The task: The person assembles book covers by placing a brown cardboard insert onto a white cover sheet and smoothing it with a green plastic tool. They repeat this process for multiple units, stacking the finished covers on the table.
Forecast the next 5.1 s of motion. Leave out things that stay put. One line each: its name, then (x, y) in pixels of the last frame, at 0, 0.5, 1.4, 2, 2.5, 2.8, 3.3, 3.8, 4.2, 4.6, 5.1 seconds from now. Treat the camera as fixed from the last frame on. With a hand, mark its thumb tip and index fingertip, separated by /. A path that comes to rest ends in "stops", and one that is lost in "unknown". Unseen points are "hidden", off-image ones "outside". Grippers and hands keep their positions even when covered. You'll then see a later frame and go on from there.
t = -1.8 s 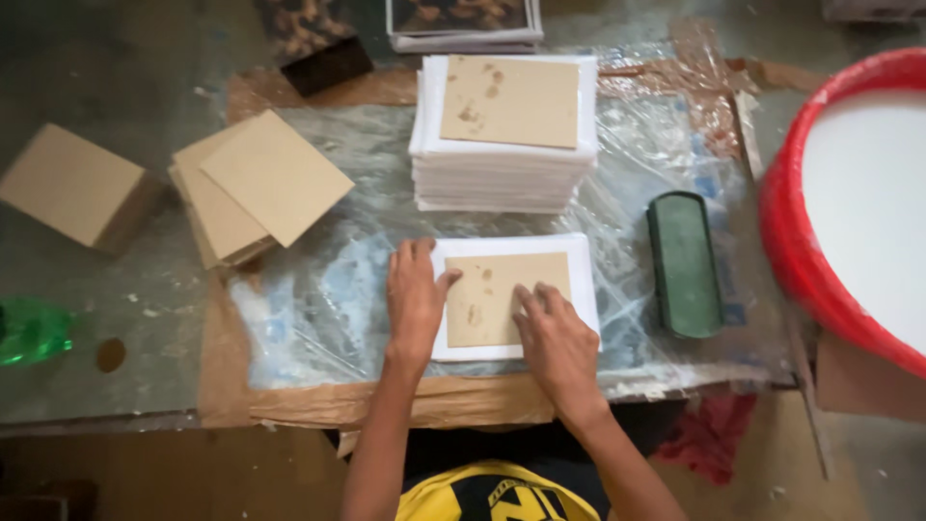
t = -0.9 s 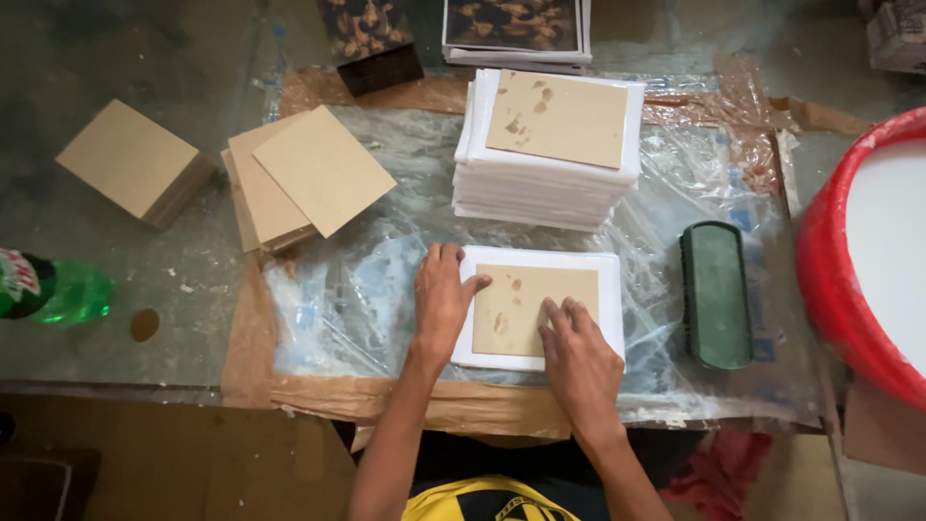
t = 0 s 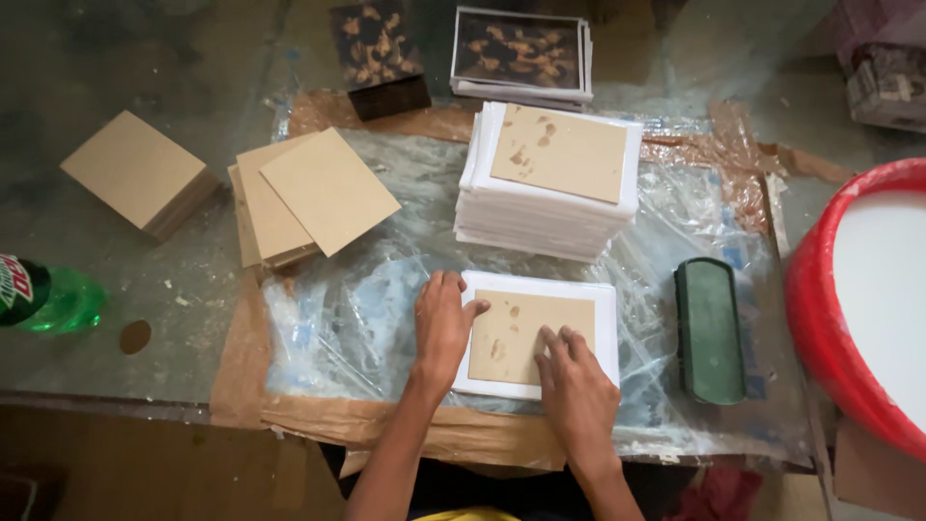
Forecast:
green plastic brush: (710, 330) (710, 330) (710, 330) (710, 330) (710, 330) (710, 330) (710, 330) (710, 330) (678, 325) (560, 347) (545, 340)
brown cardboard insert: (531, 339) (530, 345) (530, 343) (527, 346) (530, 343) (534, 340) (544, 242) (537, 216) stops
white cover sheet: (534, 337) (533, 345) (531, 343) (530, 345) (533, 342) (542, 339) (544, 245) (539, 227) stops
left hand: (483, 305)/(462, 289) (484, 307)/(462, 281) (484, 308)/(462, 278) (466, 297)/(457, 294) (483, 353)/(471, 287) (499, 370)/(478, 309) (483, 274)/(468, 216) (479, 196)/(432, 139) (475, 399)/(476, 332) (478, 405)/(471, 340) (633, 500)/(626, 428)
right hand: (541, 357)/(547, 330) (539, 360)/(546, 333) (539, 359)/(546, 333) (539, 369)/(546, 339) (535, 375)/(551, 339) (536, 374)/(549, 340) (685, 448)/(689, 424) (705, 437)/(720, 412) (651, 370)/(689, 330) (535, 404)/(563, 358) (514, 398)/(560, 339)

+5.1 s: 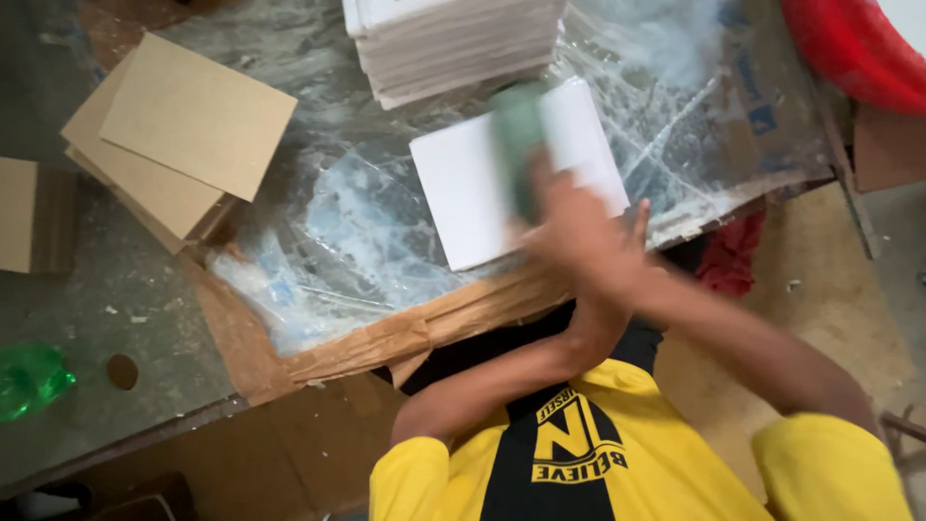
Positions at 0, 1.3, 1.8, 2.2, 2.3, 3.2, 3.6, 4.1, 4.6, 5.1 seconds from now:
green plastic brush: (522, 149) (690, 73) (690, 73) (690, 73) (690, 73) (690, 73) (690, 73) (690, 73) (690, 73) (570, 98)
brown cardboard insert: (198, 116) (496, 180) (510, 194) (510, 194) (510, 196) (507, 199) (509, 201) (476, 127) outside hidden
white cover sheet: (499, 179) (499, 179) (499, 179) (499, 179) (499, 179) (499, 179) (518, 182) (475, 124) outside outside
left hand: (657, 268)/(637, 204) (471, 251)/(485, 221) (466, 276)/(492, 225) (468, 283)/(495, 232) (472, 277)/(496, 232) (449, 209)/(409, 175) (441, 217)/(421, 205) (430, 182)/(368, 113) outside (450, 250)/(414, 184)
right hand: (510, 225)/(539, 137) (598, 195)/(607, 154) (571, 221)/(576, 179) (583, 207)/(577, 179) (582, 203)/(579, 183) (497, 249)/(490, 193) (497, 245)/(494, 189) (597, 238)/(599, 197) (654, 226)/(666, 182) (541, 180)/(558, 102)

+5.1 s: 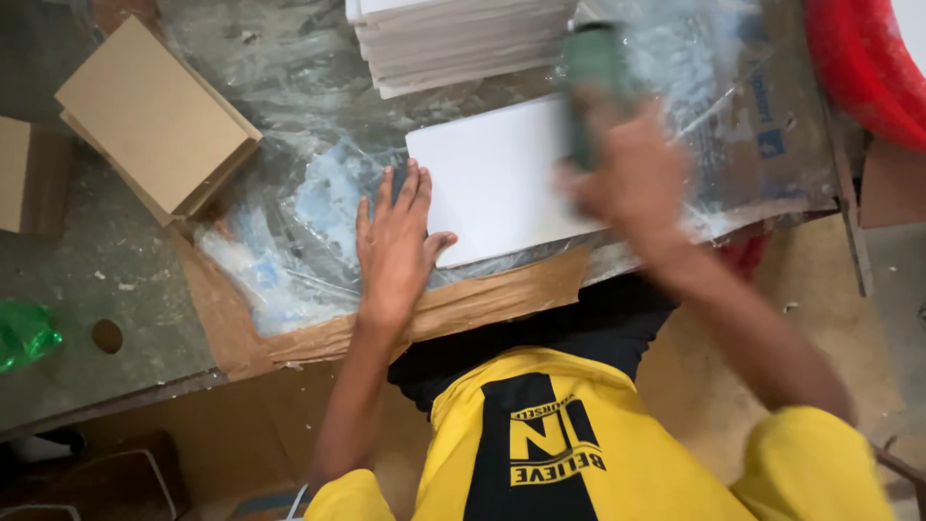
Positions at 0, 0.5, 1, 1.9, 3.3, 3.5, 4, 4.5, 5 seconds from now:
green plastic brush: (599, 98) (677, 129) (379, 202) (695, 100) stops
brown cardboard insert: (153, 114) (153, 114) (153, 114) (142, 104) (94, 109) (94, 85) (44, 65) (106, 102) outside
left hand: (455, 240)/(424, 169) (535, 251)/(530, 211) (637, 277)/(643, 234) (231, 129)/(192, 158) (108, 112)/(86, 122) (128, 107)/(101, 108) (106, 128)/(86, 127) (199, 97)/(165, 126) (144, 87)/(97, 71)
right hand: (557, 177)/(584, 95) (629, 167)/(667, 86) (385, 255)/(394, 159) (601, 213)/(601, 181) (586, 233)/(578, 205) (582, 236)/(572, 209) (591, 235)/(581, 207) (577, 234)/(567, 208) (594, 243)/(584, 215)

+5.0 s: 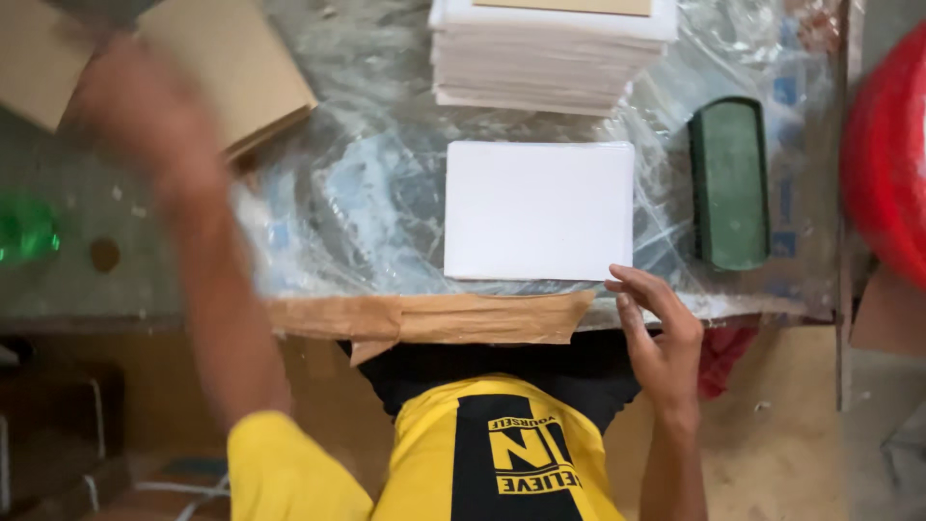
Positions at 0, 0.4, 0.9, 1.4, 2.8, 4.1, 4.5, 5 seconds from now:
green plastic brush: (729, 184) (729, 184) (729, 184) (729, 184) (729, 184) (729, 184) (813, 213) (739, 163)
brown cardboard insert: (101, 36) (246, 57) (555, 231) (555, 235) (554, 242) (590, 19) (590, 19) hidden
white cover sheet: (538, 210) (538, 210) (538, 210) (538, 210) (583, 231) (653, 26) stops
left hand: (237, 52)/(201, 29) (225, 115)/(191, 62) (486, 282)/(519, 251) (492, 274)/(504, 243) (500, 242)/(487, 202) outside (483, 268)/(483, 182) (487, 269)/(484, 185)
right hand: (619, 296)/(616, 268) (605, 288)/(600, 263) (633, 265)/(635, 231) (629, 258)/(629, 242) (560, 267)/(574, 225) (735, 288)/(802, 252) (733, 250)/(805, 200) (695, 208)/(736, 151)

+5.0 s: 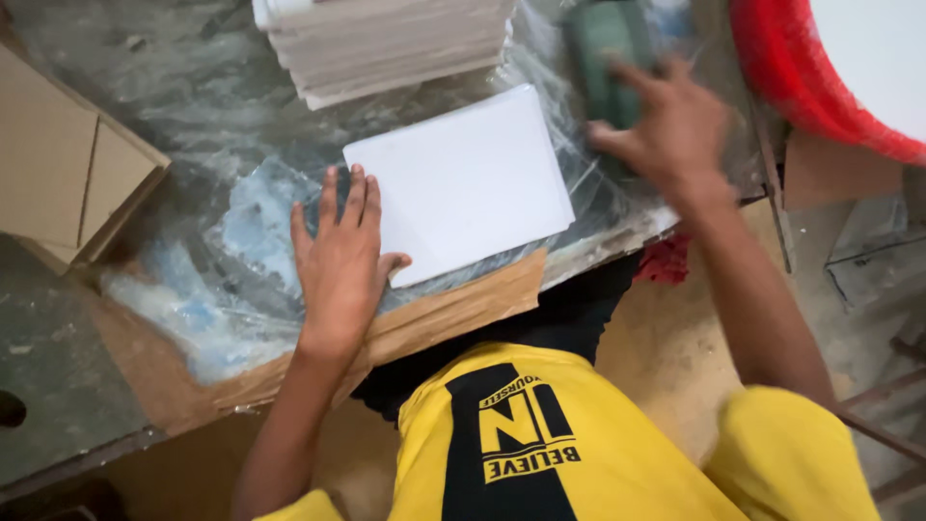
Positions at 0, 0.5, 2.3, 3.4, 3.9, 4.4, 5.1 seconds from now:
green plastic brush: (613, 80) (477, 174) (616, 124) stops
brown cardboard insert: (32, 156) (32, 156) hidden (443, 218) (454, 208) stops
left hand: (407, 263)/(372, 179) (407, 265)/(372, 179) (85, 228)/(33, 216) (391, 227)/(345, 199) (387, 222)/(351, 187) (395, 229)/(355, 186) (393, 252)/(359, 219)
right hand: (590, 133)/(612, 64) (462, 223)/(471, 143) (535, 225)/(540, 198) (496, 212)/(490, 181) (471, 241)/(461, 198) stops

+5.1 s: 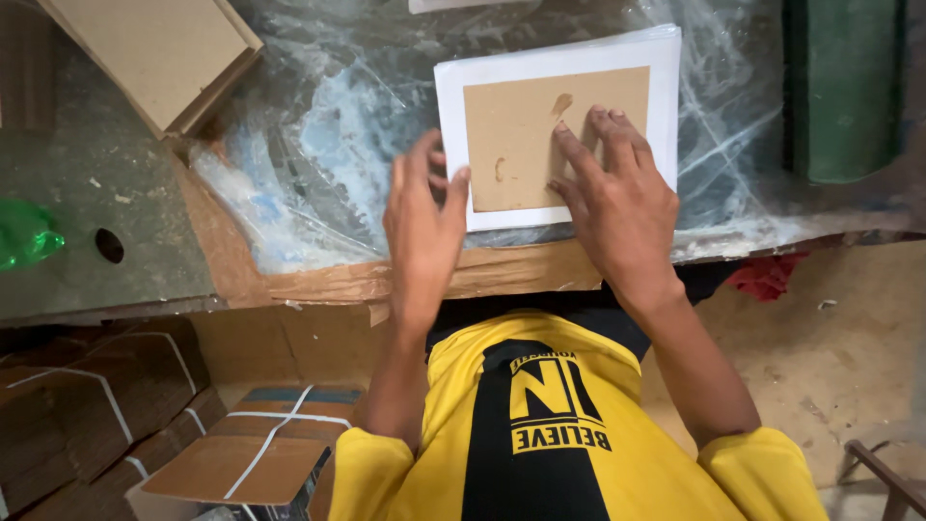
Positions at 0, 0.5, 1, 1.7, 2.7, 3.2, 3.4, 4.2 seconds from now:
green plastic brush: (845, 84) (845, 84) (845, 84) (845, 84) (845, 84) outside outside outside
brown cardboard insert: (557, 139) (549, 146) (554, 148) (556, 144) outside outside stops
white cover sheet: (558, 130) (557, 140) (553, 139) (560, 132) outside outside stops
left hand: (465, 178)/(436, 133) (459, 236)/(463, 200) (451, 216)/(465, 199) (501, 170)/(450, 63) outside (494, 177)/(490, 73) (497, 186)/(489, 86) (494, 185)/(486, 89)
right hand: (555, 184)/(561, 129) (554, 187)/(557, 138) (558, 187)/(561, 137) (570, 188)/(577, 133) (787, 210)/(817, 162) (875, 75)/outside outside (815, 80)/outside

